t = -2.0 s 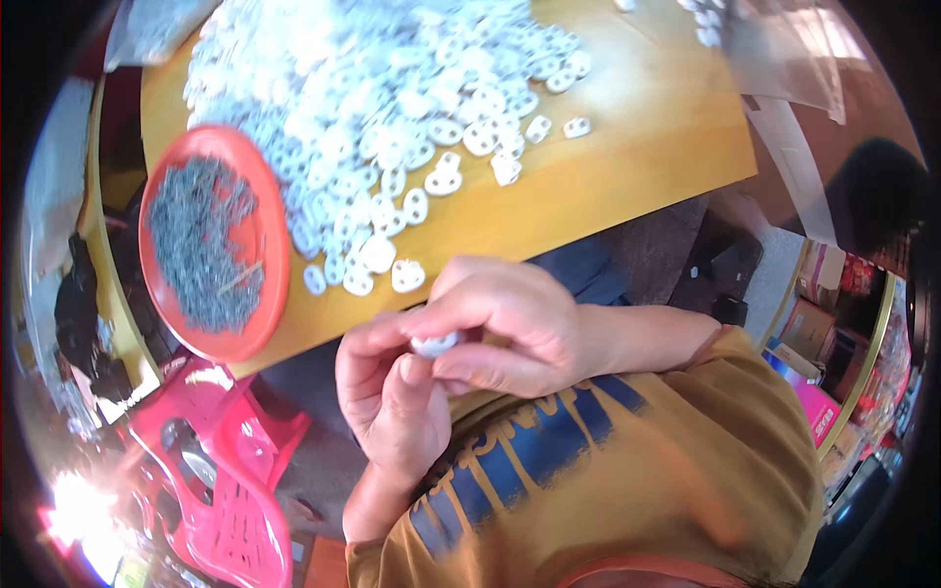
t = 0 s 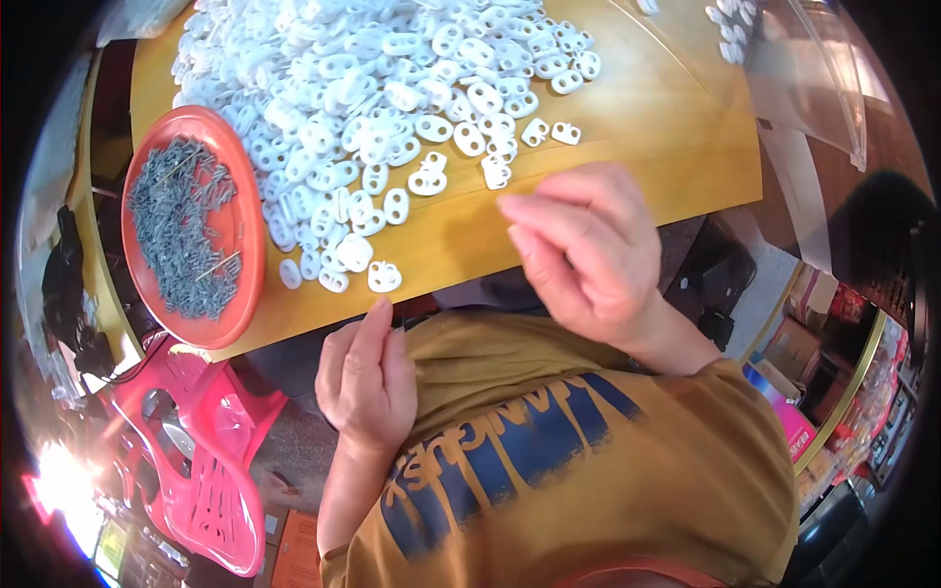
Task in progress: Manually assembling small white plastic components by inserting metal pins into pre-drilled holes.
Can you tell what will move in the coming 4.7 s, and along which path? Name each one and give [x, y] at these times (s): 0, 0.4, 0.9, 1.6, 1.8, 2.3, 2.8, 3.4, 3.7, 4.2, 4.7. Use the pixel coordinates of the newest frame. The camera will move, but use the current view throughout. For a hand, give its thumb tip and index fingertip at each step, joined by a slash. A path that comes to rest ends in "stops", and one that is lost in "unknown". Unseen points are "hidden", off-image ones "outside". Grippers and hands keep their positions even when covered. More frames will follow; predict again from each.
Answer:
white oval cord lock shell: [387, 278] [394, 275] [399, 276] [414, 339] [401, 343] [398, 346] [426, 249] [441, 249] stops
white two-hole cord lock insert: [378, 275] [387, 269] [396, 267] [421, 322] [431, 295] [429, 237] [450, 294] [421, 315] [349, 367] [295, 389] [281, 385]
left hand: [385, 335]/[375, 306] [400, 317]/[391, 283] [384, 327]/[369, 297] [398, 344]/[401, 334] [385, 343]/[395, 333] [364, 344]/[389, 327] [430, 262]/[415, 243] [413, 352]/[401, 315] [353, 379]/[347, 361] [287, 395]/[293, 384] [275, 391]/[281, 378]
right hand: [525, 227]/[523, 207] [434, 278]/[417, 262] [426, 283]/[416, 264] [447, 328]/[445, 323] [454, 303]/[463, 300] [449, 243]/[467, 243] [482, 286]/[464, 284] [445, 312]/[437, 311] [375, 370]/[375, 363] [223, 228]/[224, 216] [239, 217]/[239, 209]

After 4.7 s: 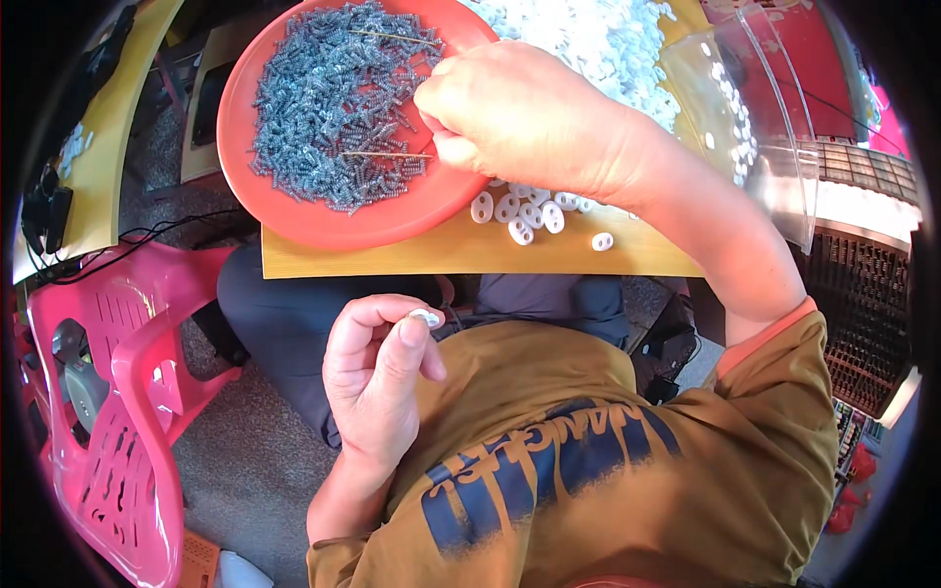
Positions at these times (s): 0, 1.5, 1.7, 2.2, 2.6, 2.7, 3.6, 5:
white oval cord lock shell: [603, 241] [603, 241] [603, 241] [603, 241] [603, 241] [603, 241] [600, 242] [623, 278]
white two-hole cord lock insert: [425, 318] [498, 282] [494, 275] [489, 261] [490, 269] [476, 275] [509, 277] [584, 287]
small metal spring: hidden [525, 280] [517, 275] [516, 262] [508, 272] [499, 274] [517, 278] [595, 290]
left hand: [409, 324]/[412, 313] [479, 289]/[483, 262] [480, 287]/[480, 262] [479, 268]/[475, 241] [477, 278]/[473, 250] [467, 282]/[463, 261] [496, 281]/[504, 260] [579, 292]/[571, 267]
right hand: [456, 128]/[464, 121] [542, 284]/[552, 264] [533, 274]/[542, 263] [538, 281]/[530, 245] [533, 285]/[527, 267] [526, 284]/[527, 277] [607, 253]/[620, 236] [651, 274]/[611, 270]

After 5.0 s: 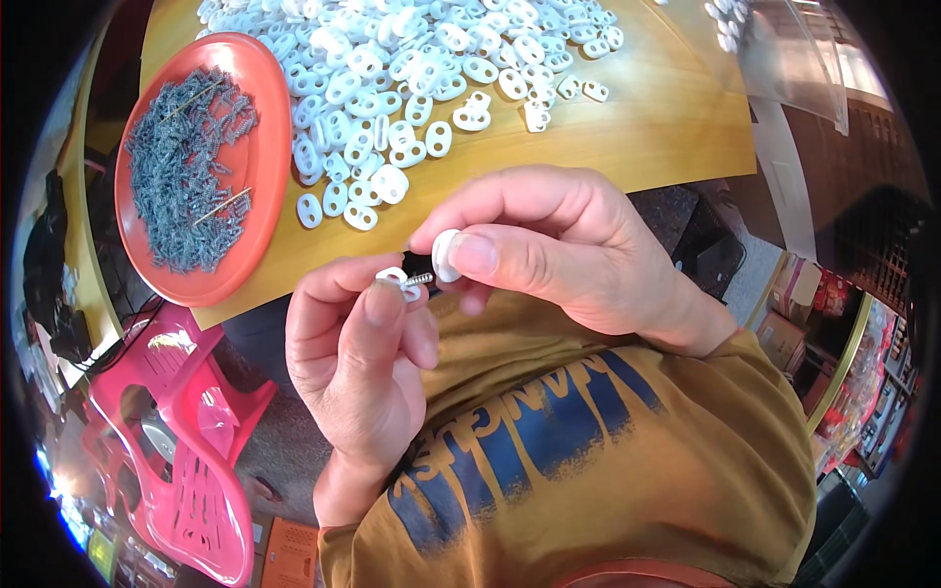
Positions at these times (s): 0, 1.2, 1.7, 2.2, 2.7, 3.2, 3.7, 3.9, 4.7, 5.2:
white oval cord lock shell: [445, 256] [412, 265] [399, 276] [417, 273] [413, 279] [406, 288] [406, 290] [410, 285] [422, 302] [431, 313]
white two-hole cord lock insert: [397, 282] [393, 281] [389, 282] [393, 281] [405, 303] [402, 310] [406, 312] [407, 308] [419, 316] [429, 325]
left hand: [375, 298]/[379, 260] [375, 289]/[374, 263] [379, 298]/[375, 271] [379, 301]/[364, 260] [398, 328]/[360, 260] [393, 339]/[363, 268] [393, 330]/[362, 266] [394, 343]/[370, 263] [410, 338]/[390, 296] [427, 349]/[399, 309]
right hand: [473, 245]/[423, 251] [436, 278]/[411, 240] [425, 293]/[397, 259] [439, 281]/[420, 254] [450, 297]/[400, 263] [432, 333]/[394, 278] [436, 325]/[375, 271] [439, 319]/[379, 269] [451, 310]/[393, 281] [454, 332]/[395, 293]

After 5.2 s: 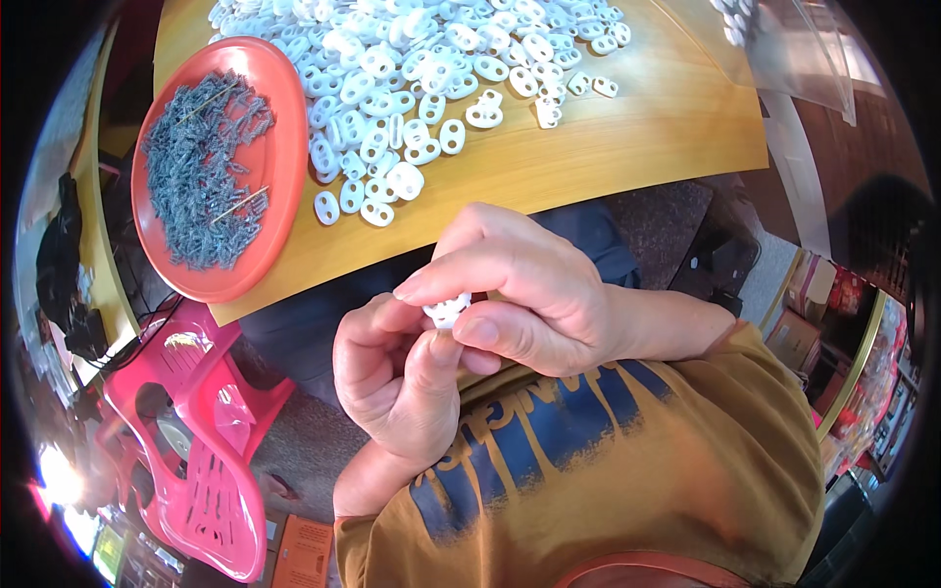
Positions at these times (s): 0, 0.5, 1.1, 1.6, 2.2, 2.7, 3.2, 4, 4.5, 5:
white oval cord lock shell: [447, 306] [444, 314] [451, 290] [425, 189] hidden hidden hidden hidden hidden hidden
white two-hole cord lock insert: [445, 319] [444, 319] [452, 299] [422, 198] hidden hidden hidden hidden hidden hidden
white two-hole cord lock insert: [579, 84] [579, 84] [579, 84] [579, 84] [579, 84] [579, 84] [612, 99] [541, 174] [554, 167] [545, 193]
left hand: [443, 343]/[415, 303] [450, 334]/[424, 300] [422, 338]/[412, 280] [398, 180]/[391, 155] outside [517, 234]/[532, 202] [531, 233]/[547, 196] [537, 242]/[541, 218] [522, 239]/[537, 195] [515, 264]/[530, 222]
right hand: [470, 325]/[411, 286] [470, 322]/[426, 294] [469, 311]/[422, 272] [566, 171]/[563, 118] [631, 128]/[633, 97] [615, 112]/[622, 78] [587, 179]/[589, 141] [572, 212]/[563, 189] [575, 211]/[564, 190] [562, 221]/[550, 199]

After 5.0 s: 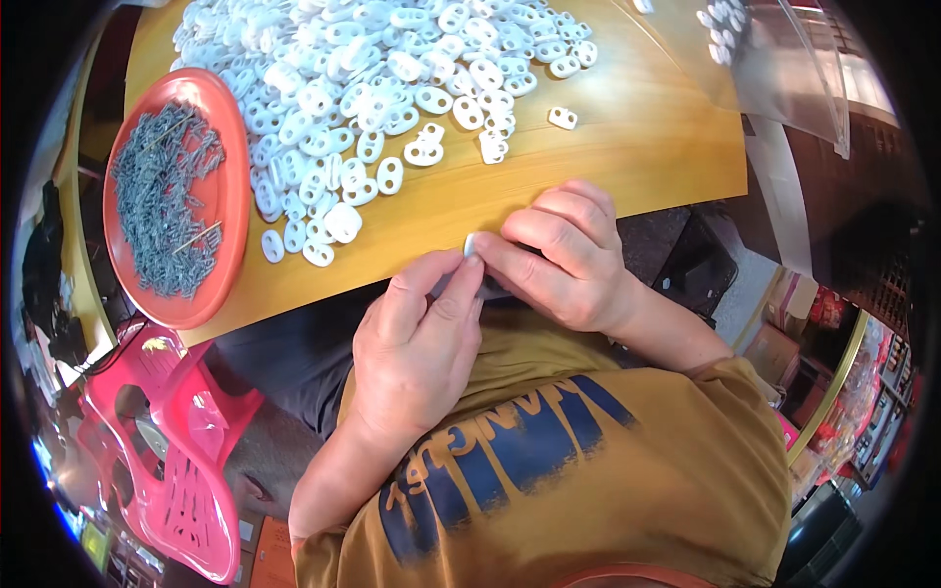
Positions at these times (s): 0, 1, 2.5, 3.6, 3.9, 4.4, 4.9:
white two-hole cord lock insert: [470, 245] [297, 354] [309, 348] [259, 361] [275, 360] [310, 350] [318, 357]
small metal spring: hidden hidden hidden [245, 316] [279, 348] [309, 356] [315, 360]
left hand: [460, 300]/[472, 261] [291, 360]/[298, 329] [305, 352]/[308, 330] [250, 367]/[254, 338] [259, 373]/[259, 331] [285, 356]/[283, 315] [310, 367]/[298, 335]
right hand: [509, 257]/[494, 236] [295, 304]/[245, 309] [225, 201]/[232, 194] [265, 309]/[246, 309] [304, 351]/[285, 334] [327, 352]/[324, 339] [335, 362]/[326, 350]

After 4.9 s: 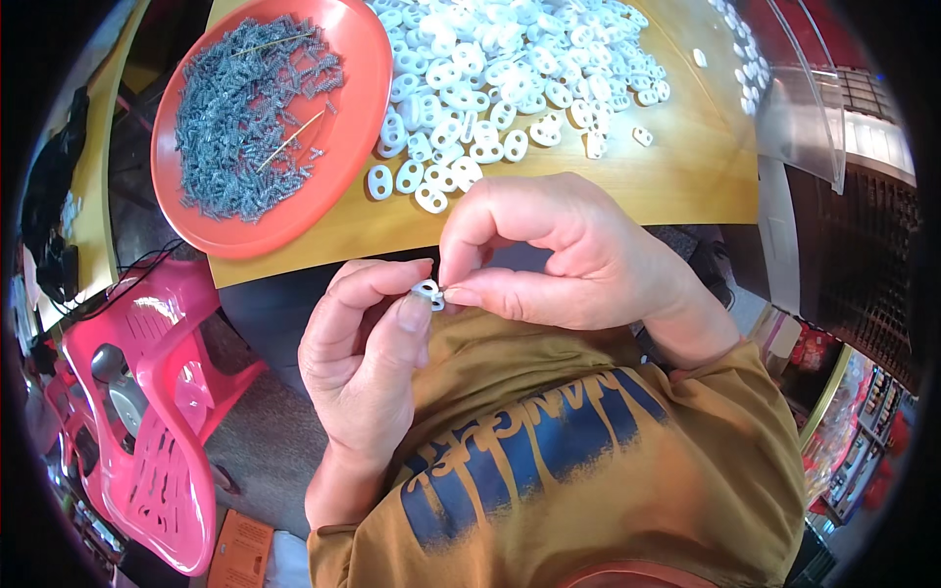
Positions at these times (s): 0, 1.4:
white two-hole cord lock insert: [428, 295] [430, 250]
small metal spring: [443, 291] [441, 246]
left hand: [413, 307]/[411, 269] [413, 260]/[410, 219]
right hand: [464, 296]/[462, 279] [472, 248]/[453, 239]

